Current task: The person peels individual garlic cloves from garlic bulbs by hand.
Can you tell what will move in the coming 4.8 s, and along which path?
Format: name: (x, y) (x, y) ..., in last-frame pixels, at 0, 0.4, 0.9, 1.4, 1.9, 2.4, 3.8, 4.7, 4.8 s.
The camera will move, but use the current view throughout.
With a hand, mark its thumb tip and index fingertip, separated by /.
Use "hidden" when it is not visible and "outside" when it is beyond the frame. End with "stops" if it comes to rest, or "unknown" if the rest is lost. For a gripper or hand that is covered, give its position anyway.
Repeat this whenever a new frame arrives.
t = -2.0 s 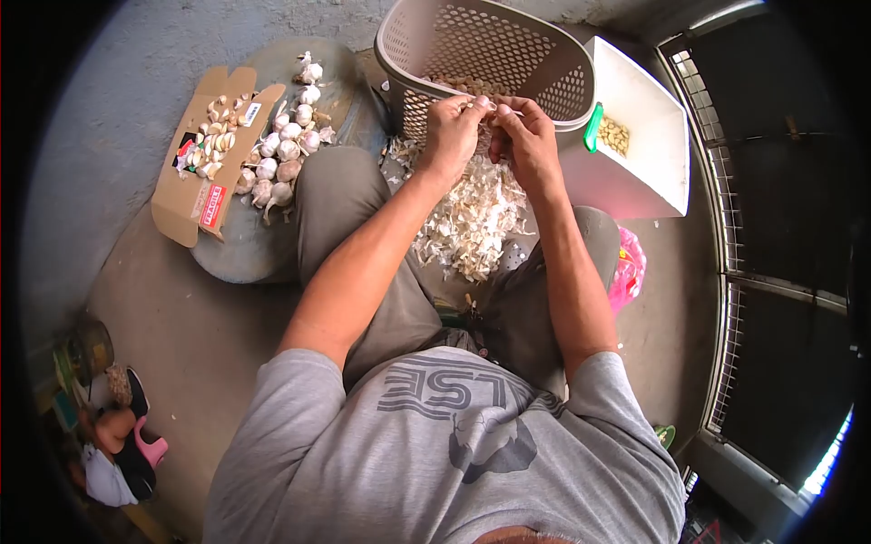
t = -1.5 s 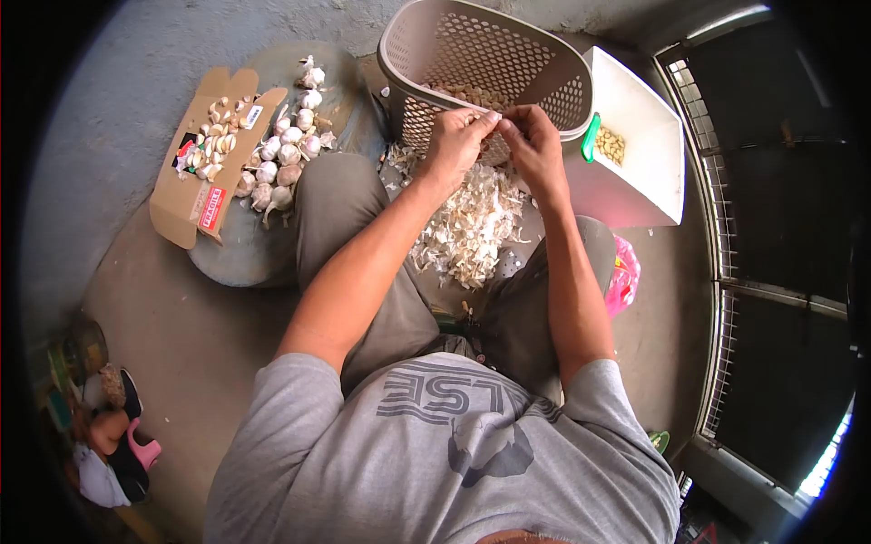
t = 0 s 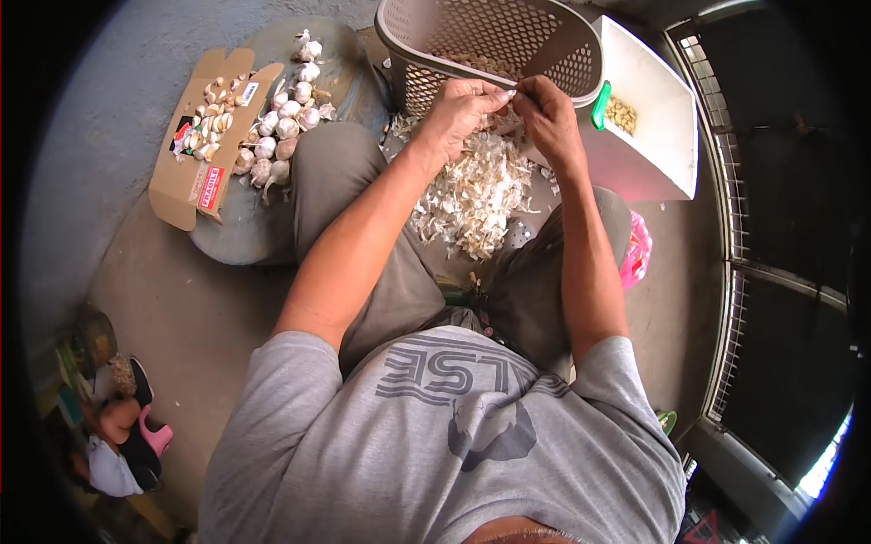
garlic bulb: (506, 97) (506, 96) (504, 87) (504, 96) (504, 102) (488, 108) (496, 102) stops
left hand: (508, 91)/(515, 96) (511, 101)/(514, 96) (506, 90)/(511, 87) (506, 91)/(512, 95) (507, 103)/(504, 105) (501, 89)/(504, 91) (501, 90)/(505, 93) (498, 87)/(500, 92) (495, 84)/(497, 89)
right hand: (514, 96)/(517, 97) (517, 90)/(517, 103) (515, 85)/(513, 96) (513, 93)/(513, 104) (517, 105)/(520, 109) (513, 107)/(514, 109) (507, 97)/(510, 96) (505, 98)/(507, 103) (499, 104)/(501, 108)

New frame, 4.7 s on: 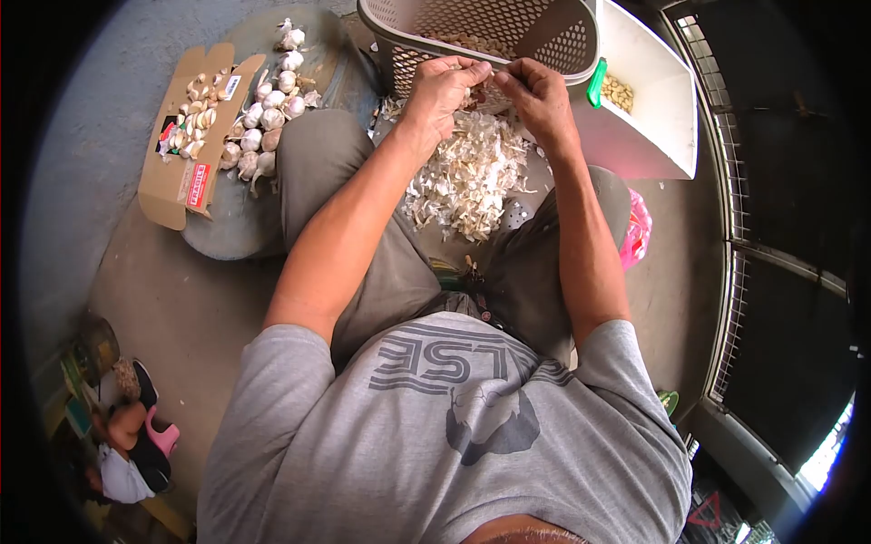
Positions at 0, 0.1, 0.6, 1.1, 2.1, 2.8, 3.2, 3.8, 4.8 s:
left hand: (487, 65)/(489, 70) (483, 61)/(486, 67) (497, 66)/(499, 69) (501, 74)/(497, 73) (483, 56)/(490, 62) (468, 52)/(478, 69) (452, 38)/(477, 64) (470, 39)/(491, 66) (483, 54)/(495, 71)
right hand: (495, 76)/(497, 81) (488, 82)/(491, 86) (497, 76)/(494, 69) (510, 66)/(502, 61) (502, 70)/(501, 62) (481, 69)/(488, 76) (522, 68)/(513, 73) (481, 70)/(478, 66) (488, 66)/(498, 70)

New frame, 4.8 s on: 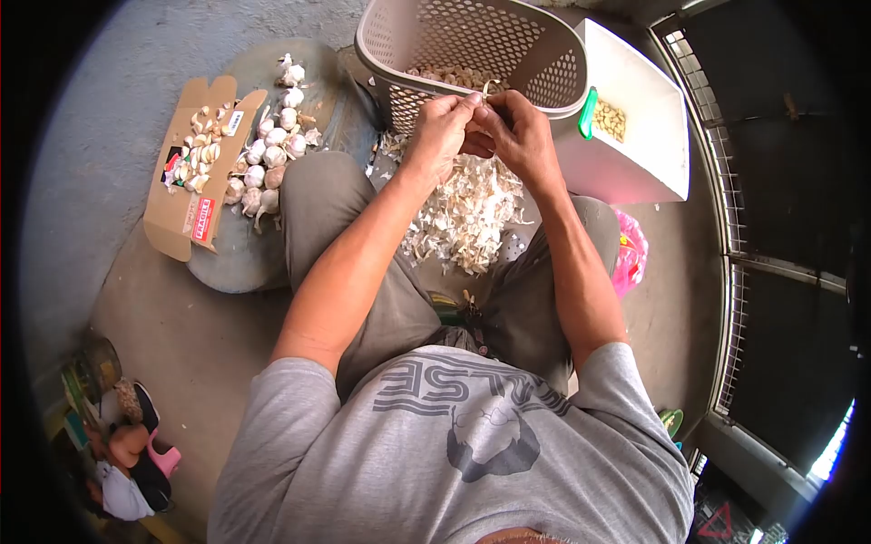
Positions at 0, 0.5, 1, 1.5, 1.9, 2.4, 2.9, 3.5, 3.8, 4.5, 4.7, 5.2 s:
garlic bulb: (480, 105) (464, 121) (471, 114) (480, 109) (469, 108) (484, 120) (472, 110) (484, 100) (477, 100) (470, 104) (480, 108) (470, 107)
left hand: (476, 95)/(487, 112) (461, 120)/(474, 122) (463, 94)/(478, 103) (472, 95)/(482, 105) (469, 99)/(478, 107) (481, 104)/(493, 106) (467, 100)/(479, 100) (480, 88)/(487, 86) (475, 94)/(479, 100) (467, 86)/(470, 95) (478, 93)/(480, 107) (461, 87)/(467, 93)
right hand: (480, 108)/(490, 111) (462, 125)/(475, 118) (500, 113)/(494, 119) (483, 118)/(491, 112) (478, 113)/(485, 109) (530, 82)/(531, 67) (475, 120)/(479, 121) (485, 103)/(480, 123) (474, 111)/(482, 122) (491, 142)/(483, 116) (481, 111)/(484, 107) (497, 95)/(487, 102)

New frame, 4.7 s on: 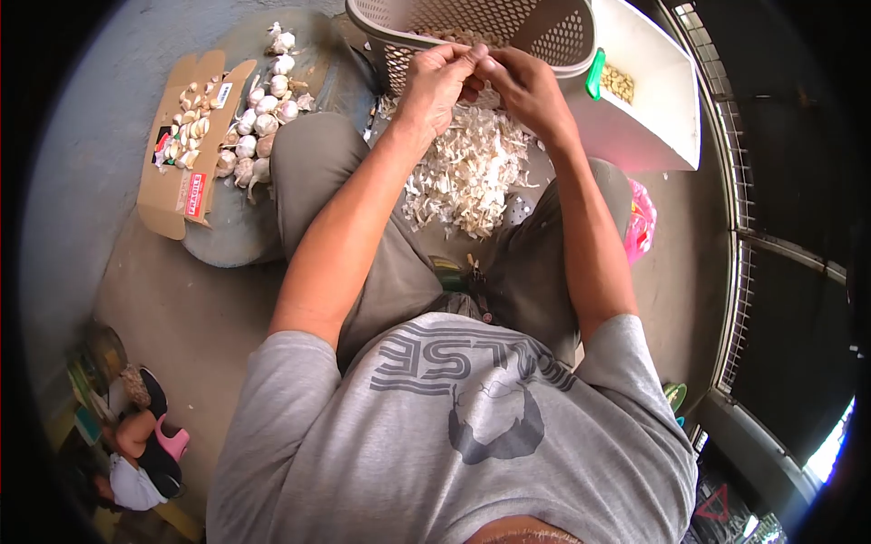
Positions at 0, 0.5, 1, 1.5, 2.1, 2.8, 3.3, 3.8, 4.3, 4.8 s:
garlic bulb: (480, 63) (469, 61) (471, 60) (458, 72) (472, 67) (479, 64) (475, 64) (475, 65) (478, 69) (524, 75)
left hand: (478, 46)/(481, 61) (460, 41)/(466, 47) (467, 44)/(473, 57) (460, 55)/(466, 59) (469, 53)/(480, 65) (478, 57)/(480, 72) (475, 58)/(479, 72) (474, 59)/(469, 71) (475, 57)/(470, 65) (492, 95)/(488, 95)
right hand: (482, 65)/(485, 62) (499, 47)/(488, 55) (471, 65)/(474, 53) (457, 82)/(470, 76) (480, 67)/(486, 70) (485, 73)/(487, 70) (485, 68)/(486, 67) (483, 74)/(486, 63) (480, 76)/(479, 67) (530, 75)/(521, 74)

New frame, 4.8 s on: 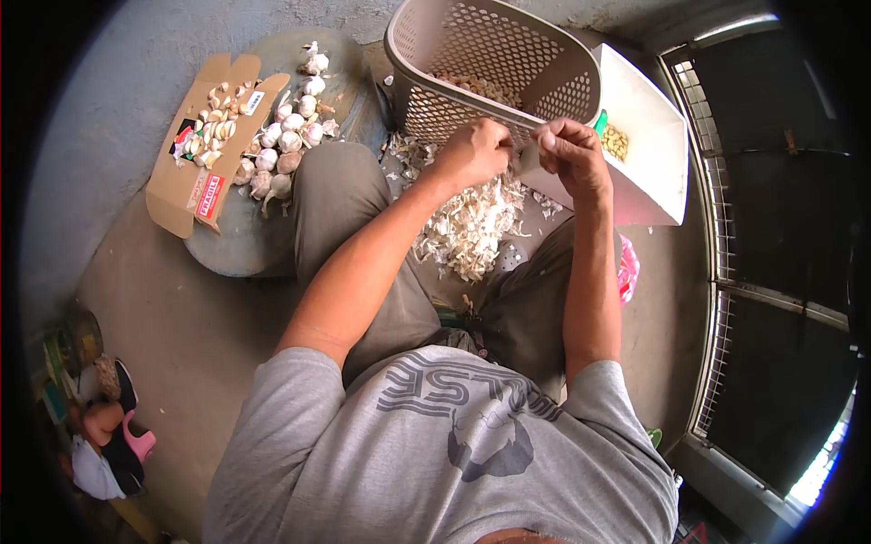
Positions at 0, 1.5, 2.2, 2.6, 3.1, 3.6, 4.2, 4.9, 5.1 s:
garlic bulb: (542, 136) (503, 126) (519, 136) (515, 132) (513, 131) (508, 116) hidden hidden hidden
left hand: (509, 150)/(505, 149) (502, 130)/(513, 123) (517, 144)/(509, 142) (512, 134)/(510, 124) (512, 122)/(516, 125) (508, 112)/(515, 113) (475, 102)/(528, 122) (574, 204)/(578, 152) (598, 260)/(594, 182)
right hand: (547, 137)/(539, 135) (509, 125)/(504, 123) (525, 121)/(524, 130) (526, 124)/(518, 135) (517, 122)/(516, 135) (522, 115)/(516, 131) (493, 153)/(499, 110) (559, 149)/(539, 113) (601, 186)/(564, 174)

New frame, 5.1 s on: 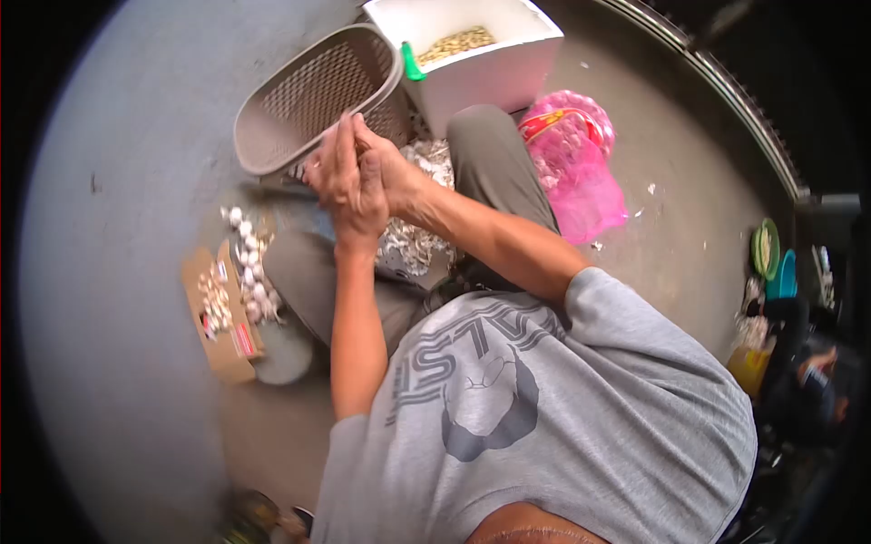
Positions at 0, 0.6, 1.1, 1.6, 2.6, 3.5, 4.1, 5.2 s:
garlic bulb: hidden hidden hidden hidden (562, 171) (562, 204) (629, 226) (324, 162)
left hand: (385, 160)/(352, 121) (308, 172)/(310, 183) (414, 188)/(404, 176) (414, 194)/(407, 183) (437, 221)/(433, 207) (432, 203)/(421, 196) (374, 212)/(366, 200) (334, 169)/(315, 153)
right hand: (369, 112)/(323, 146) (553, 82)/(482, 95) (590, 212)/(583, 211) (567, 161)/(565, 157) (549, 161)/(550, 155) (570, 187)/(560, 189) (613, 206)/(619, 207) (312, 136)/(326, 146)

